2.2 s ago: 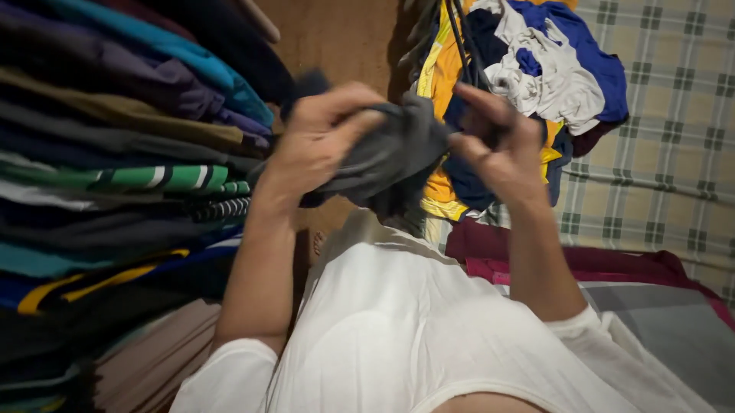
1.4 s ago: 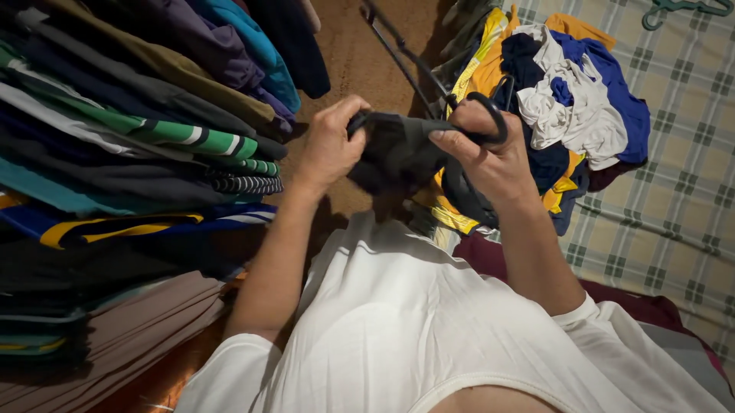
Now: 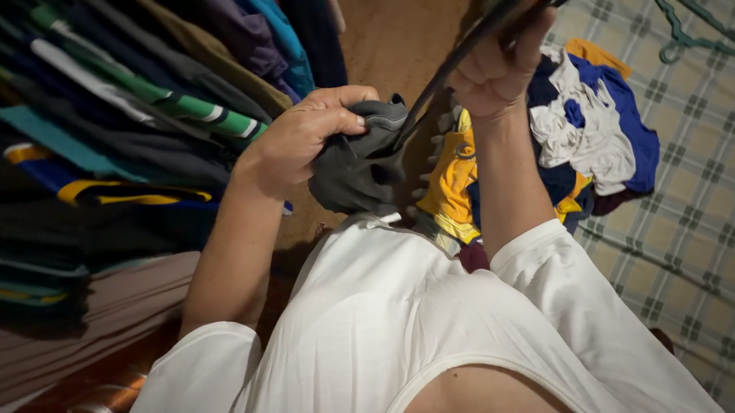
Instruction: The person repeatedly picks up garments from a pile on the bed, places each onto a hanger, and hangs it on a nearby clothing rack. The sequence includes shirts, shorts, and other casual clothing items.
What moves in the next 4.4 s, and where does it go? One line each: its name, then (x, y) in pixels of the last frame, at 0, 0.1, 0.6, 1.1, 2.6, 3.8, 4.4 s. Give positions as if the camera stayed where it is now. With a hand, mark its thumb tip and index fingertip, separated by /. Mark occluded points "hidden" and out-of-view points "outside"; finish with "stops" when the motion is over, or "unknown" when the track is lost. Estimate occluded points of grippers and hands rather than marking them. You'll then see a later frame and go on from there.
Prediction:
dark gray garment: (358, 161) (342, 168) (303, 140) (334, 149) outside (16, 287) (41, 293)
black plastic hanger: (477, 46) (455, 42) (406, 89) (376, 118) (76, 252) (30, 175) (45, 195)
left hand: (363, 124)/(371, 126) (345, 127)/(350, 128) (243, 105)/(253, 113) (251, 126)/(241, 113) outside/(7, 162) (23, 254)/outside (44, 250)/(53, 247)
right hand: (552, 26)/(509, 78) (535, 10)/(494, 60) (424, 90)/(405, 85) (384, 130)/(387, 113) (75, 263)/(81, 265) (48, 190)/(47, 177) (59, 216)/(56, 207)

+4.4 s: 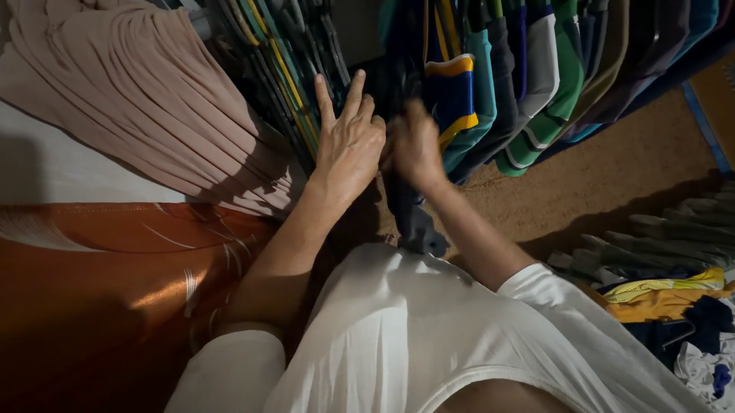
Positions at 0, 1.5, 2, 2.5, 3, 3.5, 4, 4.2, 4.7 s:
dark gray garment: (408, 195) (398, 161) (398, 161) hidden hidden hidden hidden hidden hidden
black plastic hanger: hidden (345, 42) (472, 83) (627, 214) (694, 374) outside outside outside outside
white tank top: (703, 373) (703, 373) (703, 373) (703, 373) (703, 373) (703, 373) outside outside outside
left hand: (365, 133)/(368, 135) (363, 144)/(375, 142) (425, 163)/(439, 158) (570, 223)/(591, 221) (658, 337)/(667, 340) outside outside outside outside
right hand: (394, 119)/(396, 110) (359, 51)/(361, 46) (479, 94)/(499, 74) (632, 234)/(635, 223) (692, 351)/(684, 350) (690, 405)/(701, 412) outside outside outside

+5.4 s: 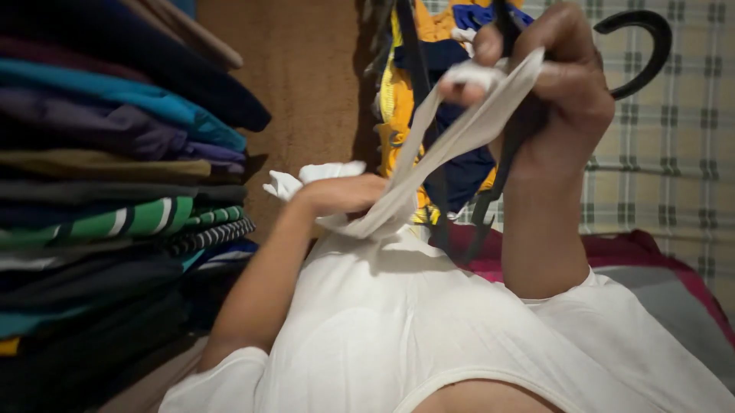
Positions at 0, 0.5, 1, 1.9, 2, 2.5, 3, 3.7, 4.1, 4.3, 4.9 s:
black plastic hanger: (494, 120) (469, 135) (439, 173) (539, 160) (543, 152) (403, 175) (302, 321) (227, 256) (290, 171) (333, 152) (279, 179)
white tank top: (425, 161) (389, 187) (411, 212) (403, 170) (399, 165) (348, 191) (302, 216) (293, 233) (327, 180) (341, 180) (255, 237)
left hand: (401, 202)/(403, 213) (325, 181)/(323, 180) (417, 240)/(430, 219) (323, 146)/(334, 150) (299, 132)/(313, 129) (287, 125)/(285, 80) (346, 154)/(371, 124) (271, 152)/(249, 136) (273, 175)/(284, 174) (230, 158)/(246, 158) (143, 207)/(140, 213)
right hand: (548, 76)/(539, 69) (495, 143)/(487, 144) (475, 197)/(470, 199) (556, 126)/(541, 137) (555, 119)/(544, 134) (443, 200)/(418, 152) (341, 306)/(301, 295) (249, 260)/(230, 241) (258, 202)/(263, 158) (306, 171)/(319, 141) (255, 203)/(274, 180)

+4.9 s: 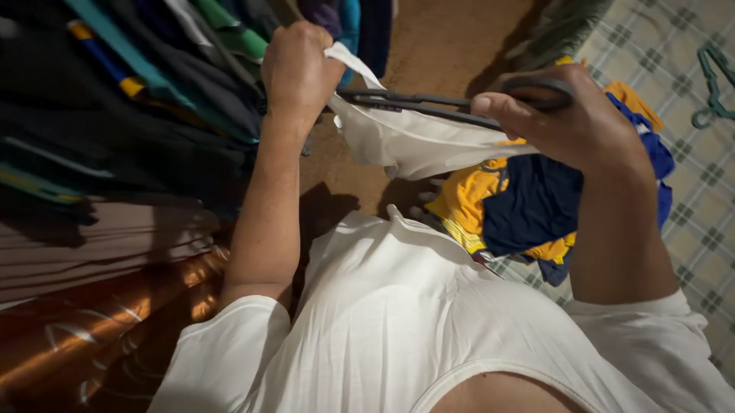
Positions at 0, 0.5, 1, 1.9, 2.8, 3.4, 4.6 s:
black plastic hanger: (482, 106) (327, 142) (139, 139) outside hidden hidden hidden
white tank top: (413, 140) (310, 162) (134, 178) outside outside hidden hidden
black plastic hanger: hidden hidden hidden hidden outside outside (541, 180)
left hand: (335, 53)/(327, 55) (291, 128)/(271, 117) (53, 87)/(88, 68) outside outside outside (496, 187)/(499, 182)
right hand: (477, 106)/(486, 102) (338, 159)/(339, 152) (173, 169)/(138, 121) outside outside outside (527, 196)/(539, 191)

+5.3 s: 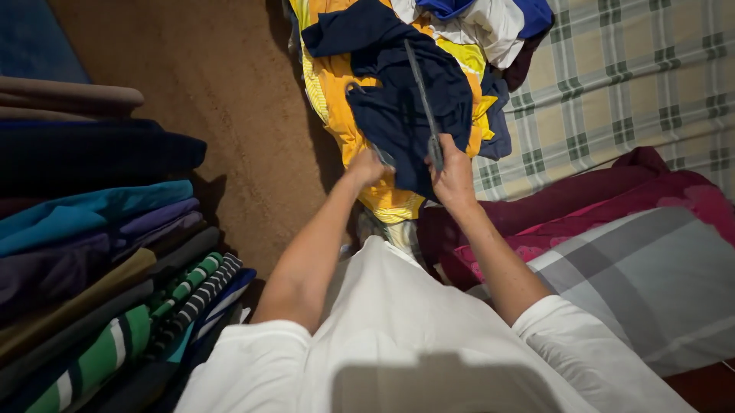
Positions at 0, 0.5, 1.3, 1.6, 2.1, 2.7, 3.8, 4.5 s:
black plastic hanger: (430, 120) (413, 87) (523, 97) (500, 120) (515, 80) (429, 138) (473, 219) (450, 190)
navy blue garment: (408, 103) (415, 103) (479, 157) (471, 169) (484, 158) (441, 121) (421, 339) (419, 273)
thin gray hanger: (377, 147) (401, 166) (463, 189) (461, 211) (458, 175) (427, 132) hidden (381, 156)
left hand: (392, 171)/(384, 164) (392, 173)/(393, 167) (466, 179)/(480, 171) (441, 136)/(456, 146) (427, 145)/(420, 131) (385, 98)/(388, 90) (340, 238)/(339, 218) (356, 193)/(374, 171)
right hand: (436, 154)/(432, 142) (420, 121)/(424, 101) (526, 138)/(521, 131) (476, 142)/(477, 136) (515, 124)/(510, 114) (455, 175)/(447, 144) (495, 283)/(463, 219) (454, 231)/(446, 220)

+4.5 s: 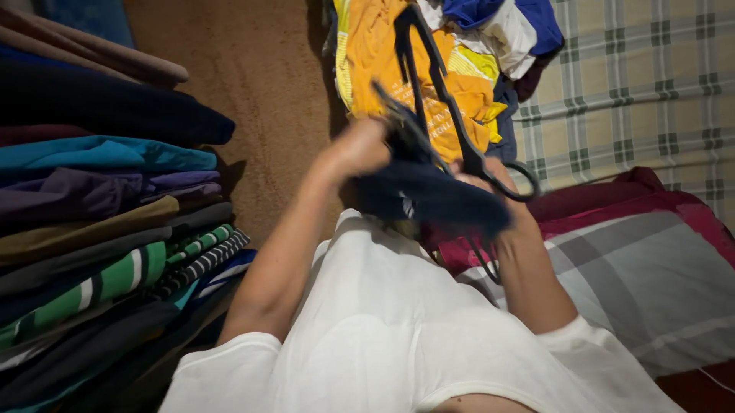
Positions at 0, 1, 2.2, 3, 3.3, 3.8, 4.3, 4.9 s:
black plastic hanger: (459, 143) (549, 76) (539, 97) (512, 97) stops
navy blue garment: (425, 193) (469, 162) (418, 146) stops
thin gray hanger: (402, 120) (510, 121) (476, 127) (488, 84) (483, 74) outside outside outside
orange-yellow printed shirt: (408, 80) (408, 80) (408, 80) (408, 80) (411, 59) (467, 28) outside outside
white garment: hidden hidden hidden hidden hidden (400, 11) (371, 53) outside
left hand: (375, 150)/(394, 135) (476, 156)/(485, 147) (446, 149)/(454, 148) (398, 106)/(352, 90) (411, 97)/(384, 91) (478, 20)/(494, 25) (406, 88)/(394, 39) outside
right hand: (459, 179)/(453, 173) (502, 108)/(512, 108) (530, 119)/(512, 126) (484, 86)/(487, 96) (472, 75)/(476, 85) outside/(540, 5) outside outside

